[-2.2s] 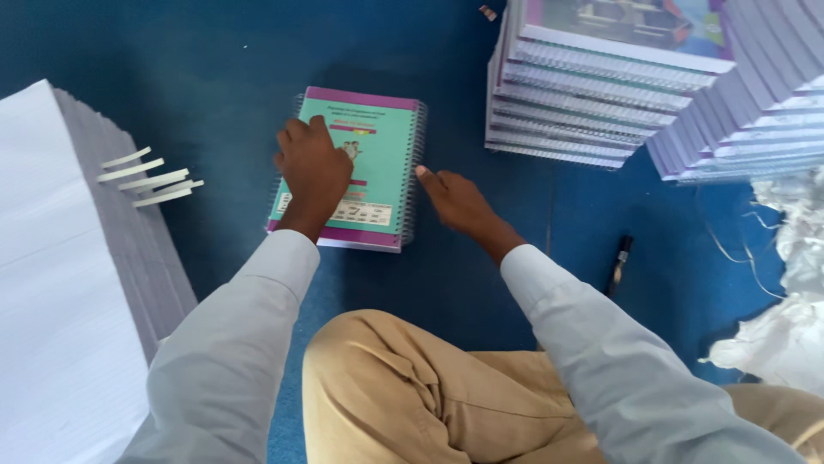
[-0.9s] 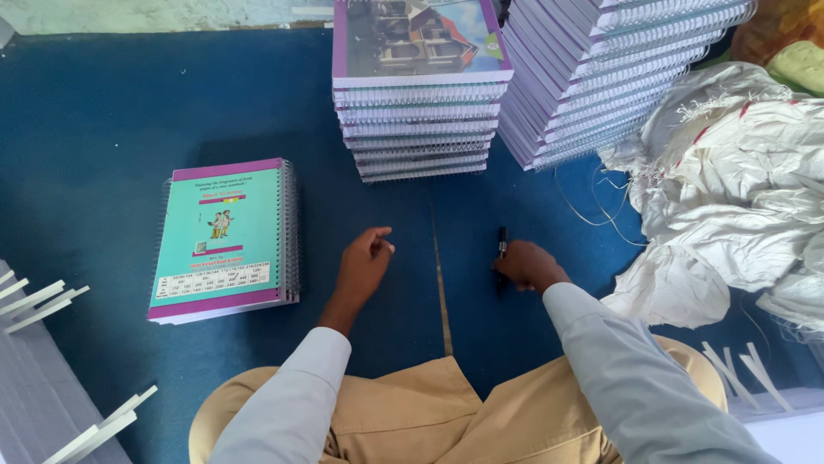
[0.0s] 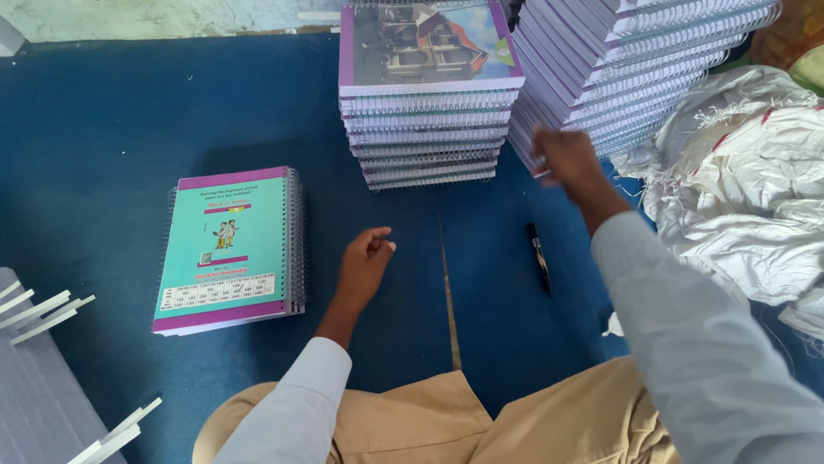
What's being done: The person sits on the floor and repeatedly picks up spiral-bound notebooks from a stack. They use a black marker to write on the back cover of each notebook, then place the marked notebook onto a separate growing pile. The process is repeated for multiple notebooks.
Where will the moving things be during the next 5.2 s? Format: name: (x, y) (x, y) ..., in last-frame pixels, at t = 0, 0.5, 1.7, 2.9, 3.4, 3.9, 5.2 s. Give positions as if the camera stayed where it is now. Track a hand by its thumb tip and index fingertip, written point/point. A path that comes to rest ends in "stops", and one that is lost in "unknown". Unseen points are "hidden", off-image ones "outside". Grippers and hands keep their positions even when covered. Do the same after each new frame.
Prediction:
light blue spiral notebook with house picture: (429, 45) (427, 45) (437, 56) (486, 82) (516, 83) (444, 193) (435, 255)
left hand: (393, 244)/(390, 230) (393, 242)/(390, 229) (400, 246)/(398, 232) (467, 117)/(480, 89) (491, 61)/(477, 27) (400, 182)/(398, 173) (401, 251)/(392, 240)
right hand: (535, 127)/(532, 147) (514, 63)/(517, 87) (518, 86)/(530, 105) (628, 109)/(577, 147) (546, 169)/(548, 137) (500, 219)/(497, 189) (473, 259)/(486, 248)

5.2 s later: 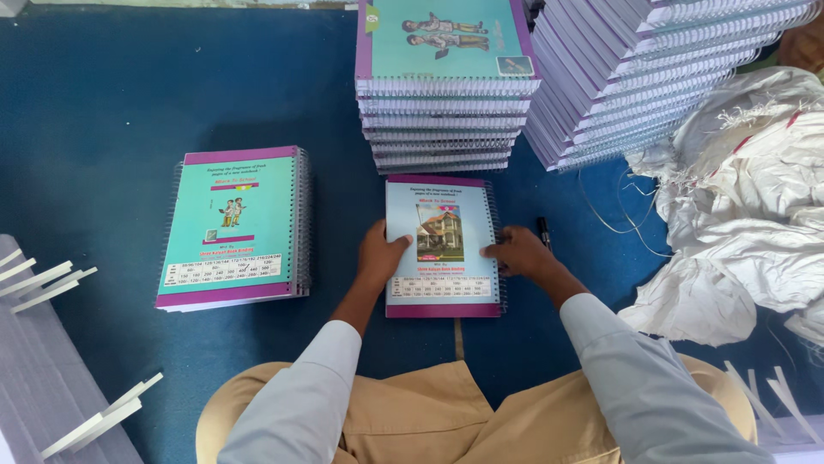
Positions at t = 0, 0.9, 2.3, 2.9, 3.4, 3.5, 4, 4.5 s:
black marker: (545, 237) (548, 254) (513, 271) (500, 295) (498, 295) (499, 294) (537, 265) (523, 277)
left hand: (407, 239)/(399, 228) (407, 253)/(375, 229) (409, 279)/(384, 268) stops
right hand: (480, 251)/(493, 241) (530, 249)/(552, 261) (502, 264)/(487, 256) (473, 288)/(473, 289) (474, 290)/(471, 287) (475, 288)/(473, 286) (516, 254)/(521, 278) (516, 269)/(533, 284)

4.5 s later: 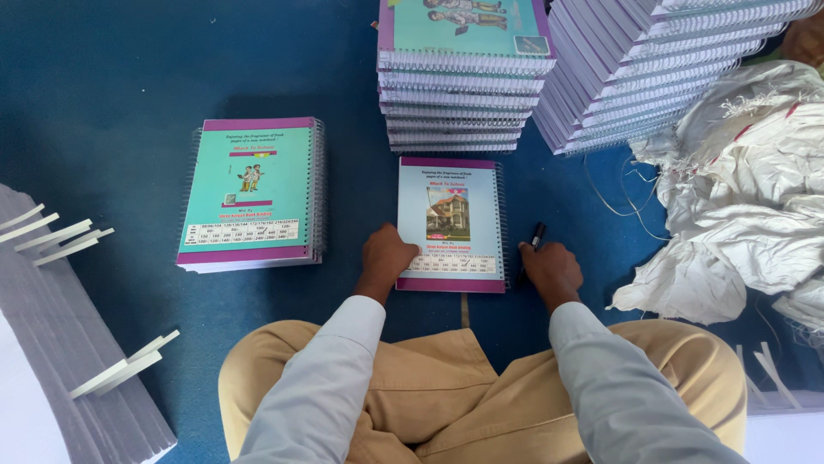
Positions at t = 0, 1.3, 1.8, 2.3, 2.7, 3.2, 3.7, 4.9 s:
light blue spiral notebook with house picture: (449, 224) (449, 219) (454, 216) (452, 214) (444, 198) (394, 151) (289, 122) (240, 181)
left hand: (418, 251)/(395, 238) (416, 250)/(394, 238) (452, 181)/(486, 151) (446, 201)/(451, 181) (436, 182)/(433, 162) (366, 135)/(347, 113) (217, 110)/(206, 102) (193, 178)/(191, 185)
right hand: (522, 245)/(537, 260) (487, 226)/(492, 219) (476, 208)/(480, 187) (485, 209)/(472, 183) (482, 181)/(495, 122) (470, 194)/(479, 181) (339, 172)/(347, 139) (276, 187)/(290, 173)

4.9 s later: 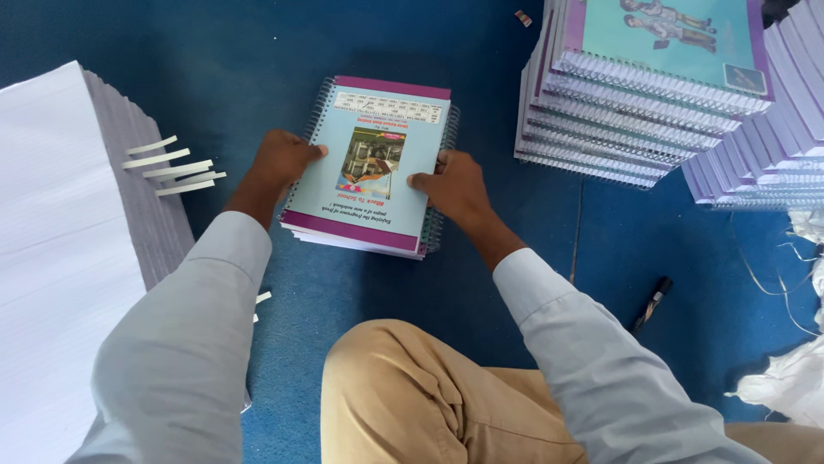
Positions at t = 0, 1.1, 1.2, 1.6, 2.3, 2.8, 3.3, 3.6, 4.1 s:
left hand: (324, 148)/(317, 154) (327, 149)/(313, 151) (327, 150)/(313, 151) (327, 146)/(303, 135) (323, 150)/(300, 156) (397, 127)/(383, 107) (572, 157)/(584, 140) (630, 108)/(663, 86) (640, 94)/(664, 80)
right hand: (411, 180)/(424, 167) (427, 186)/(441, 161) (427, 187)/(443, 162) (428, 187)/(444, 162) (427, 186)/(442, 162) (514, 202)/(531, 176) (632, 225)/(640, 201) (661, 235)/(663, 216) (666, 224)/(666, 205)

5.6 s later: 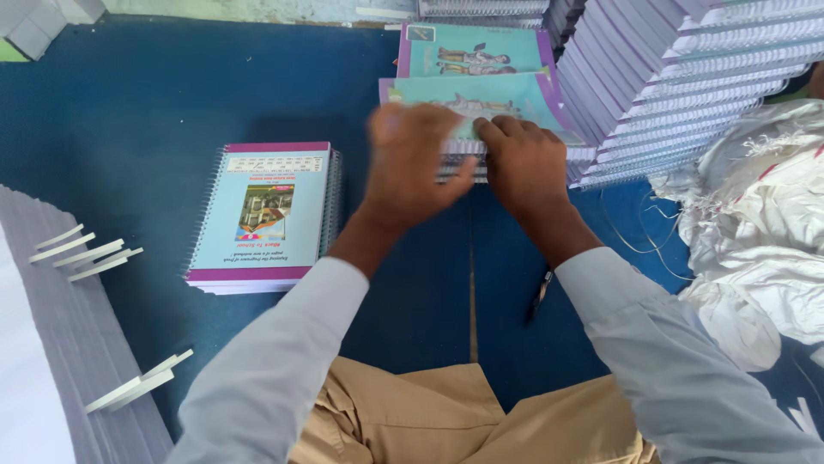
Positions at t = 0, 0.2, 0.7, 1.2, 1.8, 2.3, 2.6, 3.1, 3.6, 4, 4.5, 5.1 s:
black marker: (539, 294) (539, 294) (539, 294) (539, 294) (539, 294) (544, 291) (540, 291) (561, 252) (522, 291) (525, 290) (508, 293) (503, 295)
green spiral notebook with schoolchildren picture: (483, 113) (479, 122) (449, 190) (451, 249) (449, 257) stops
left hand: (463, 163)/(452, 119) (348, 132)/(316, 113) (409, 204)/(407, 196) (419, 245)/(408, 230) (419, 253)/(408, 241) (427, 266)/(411, 240) (424, 266)/(410, 240) (425, 267)/(406, 242) (425, 260)/(402, 234) (427, 263)/(403, 243) stops
right hand: (497, 148)/(482, 126) (501, 155)/(486, 125) (484, 198)/(486, 178) (482, 246)/(488, 241) (487, 250)/(509, 238) (534, 257)/(551, 263) (526, 288)/(543, 306) (547, 257)/(545, 269) (503, 280)/(493, 276) (495, 281)/(491, 280) (475, 290)/(474, 288) (471, 292)/(471, 288)

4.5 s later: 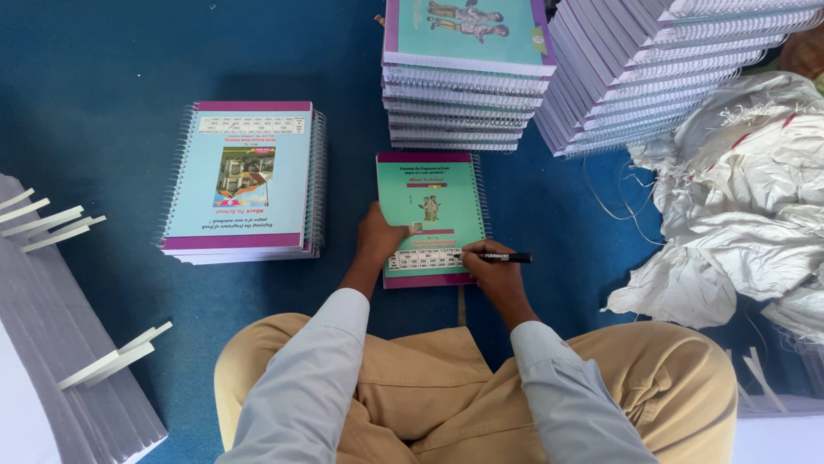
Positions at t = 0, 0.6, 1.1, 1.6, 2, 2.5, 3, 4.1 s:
black marker: (496, 256) (490, 259) (492, 257) (493, 256) (518, 242) (524, 235) (517, 236) (516, 223)
left hand: (415, 228)/(388, 206) (414, 227)/(388, 207) (414, 229)/(387, 207) (415, 226)/(388, 206) (414, 228)/(388, 207) (412, 228)/(388, 206) (401, 213)/(397, 217) (406, 198)/(389, 177)
right hand: (463, 254)/(462, 253) (459, 256)/(459, 253) (462, 254)/(460, 253) (463, 252)/(461, 252) (488, 232)/(487, 245) (508, 236)/(521, 255) (508, 234)/(525, 248) (475, 214)/(469, 229)

